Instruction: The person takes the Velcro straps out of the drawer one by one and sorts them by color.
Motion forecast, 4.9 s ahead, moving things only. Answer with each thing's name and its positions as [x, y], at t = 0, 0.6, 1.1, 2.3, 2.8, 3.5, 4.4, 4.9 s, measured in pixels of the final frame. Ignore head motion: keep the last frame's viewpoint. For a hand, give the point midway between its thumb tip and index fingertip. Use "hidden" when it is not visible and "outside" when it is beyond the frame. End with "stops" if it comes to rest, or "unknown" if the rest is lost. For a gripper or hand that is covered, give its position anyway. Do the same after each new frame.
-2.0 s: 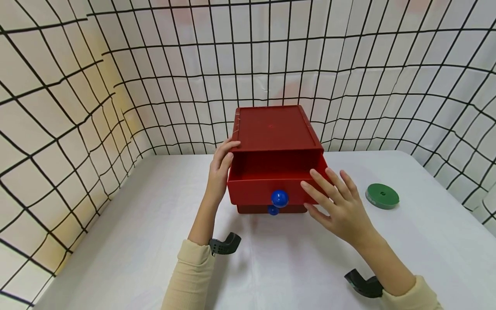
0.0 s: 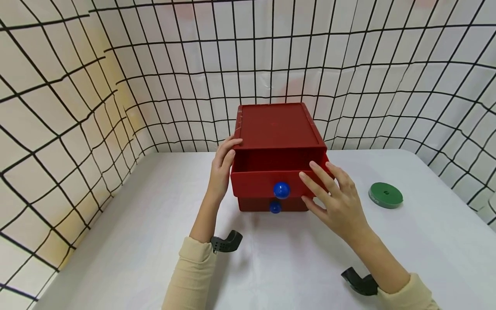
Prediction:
red top drawer with blue knob: [281, 178] [279, 172] [278, 167] [278, 162] stops
right hand: [307, 187] [303, 177] [301, 170] [300, 163] [301, 164] [299, 162] [291, 182] [277, 192]

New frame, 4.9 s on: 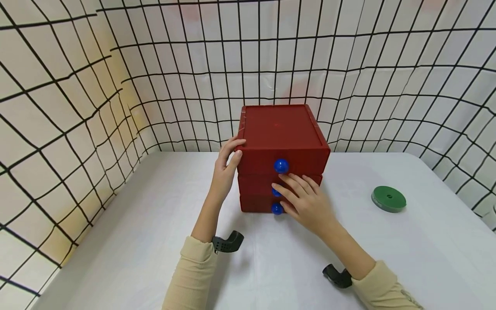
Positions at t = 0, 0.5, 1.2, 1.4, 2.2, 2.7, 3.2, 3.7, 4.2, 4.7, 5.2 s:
red middle drawer with blue knob: [277, 186] [278, 186] [278, 185] [278, 186] [279, 187] [280, 190] [280, 193] [280, 195] [280, 198] stops
right hand: [280, 193] [277, 194] [278, 196] [278, 196] [279, 198] [280, 202] [280, 207] [278, 211] [278, 217] [279, 221] [279, 222]

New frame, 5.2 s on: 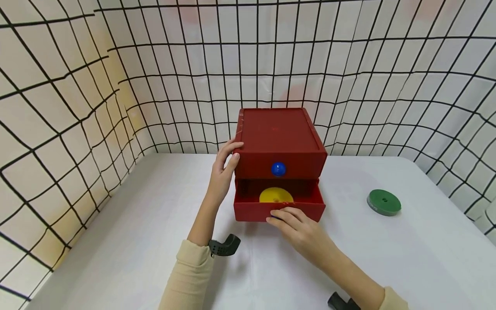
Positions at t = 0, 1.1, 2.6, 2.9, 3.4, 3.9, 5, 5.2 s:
red middle drawer with blue knob: [278, 203] [279, 208] [281, 215] stops
right hand: [276, 225] [278, 232] [279, 247] [278, 248] [284, 240] [288, 218] [276, 206] [274, 208]

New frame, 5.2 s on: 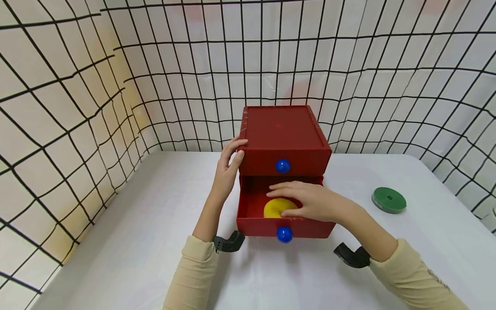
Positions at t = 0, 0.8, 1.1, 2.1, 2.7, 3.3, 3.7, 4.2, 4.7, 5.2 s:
yellow Velcro strap roll: [281, 210] [280, 211] [280, 210] [281, 208] [289, 203] [300, 201] [308, 201] [319, 201] [334, 205] [347, 208]
right hand: [278, 206] [276, 216] [276, 215] [275, 213] [283, 202] [293, 200] [303, 203] [316, 204] [333, 208] [345, 211]

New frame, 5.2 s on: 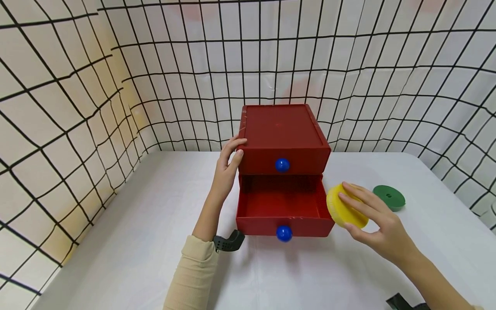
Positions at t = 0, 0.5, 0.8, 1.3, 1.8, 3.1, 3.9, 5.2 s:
yellow Velcro strap roll: [347, 207] [363, 207] [374, 207] [397, 213] [403, 217] [402, 221] [407, 223] [407, 223]
right hand: [345, 209] [357, 208] [370, 207] [392, 208] [399, 209] [392, 212] [381, 204] [333, 206]

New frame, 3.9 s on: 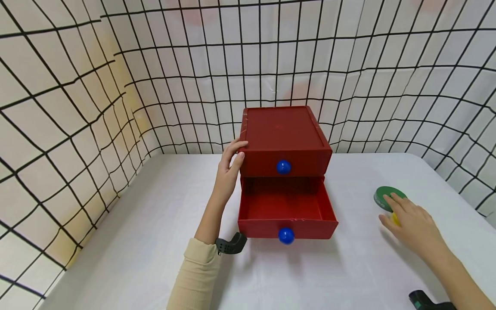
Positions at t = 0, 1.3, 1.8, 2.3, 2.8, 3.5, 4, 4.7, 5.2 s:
red middle drawer with blue knob: [286, 213] [286, 213] [286, 213] [286, 213] [285, 210] [284, 203] [282, 197] [281, 191] [280, 187]
right hand: [384, 205] [335, 208] [312, 221] [309, 219] [308, 215] [306, 202] [304, 191] unknown

